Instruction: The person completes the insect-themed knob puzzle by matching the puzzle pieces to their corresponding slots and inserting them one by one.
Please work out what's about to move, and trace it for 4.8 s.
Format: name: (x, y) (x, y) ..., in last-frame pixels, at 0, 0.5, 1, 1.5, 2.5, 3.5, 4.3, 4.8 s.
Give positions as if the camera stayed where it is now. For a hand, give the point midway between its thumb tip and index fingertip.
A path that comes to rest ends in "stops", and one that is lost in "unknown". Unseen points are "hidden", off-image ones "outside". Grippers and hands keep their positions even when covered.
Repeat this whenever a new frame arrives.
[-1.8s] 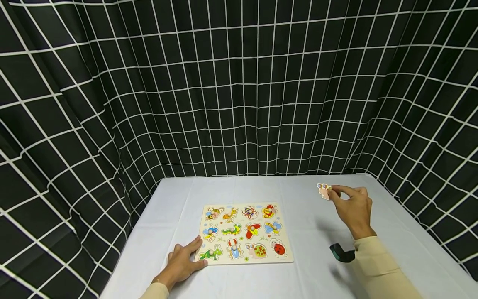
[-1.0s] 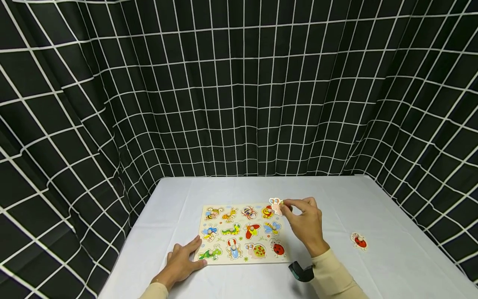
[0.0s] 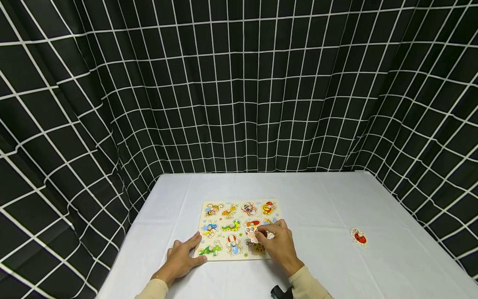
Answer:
snail puzzle piece: (255, 235) (253, 243) (253, 246) (253, 246) (257, 247) stops
right hand: (261, 232) (259, 241) (258, 246) (259, 247) (302, 206) (393, 194) (371, 226) (369, 231)

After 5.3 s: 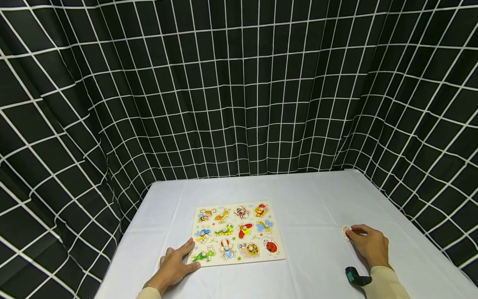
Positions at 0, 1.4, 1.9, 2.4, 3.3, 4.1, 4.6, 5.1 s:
red ladybug puzzle piece: (348, 233) (306, 199) (275, 204) (263, 224) (267, 242) stops
right hand: (355, 230) (315, 196) (284, 201) (271, 221) (273, 237) (272, 243) stops

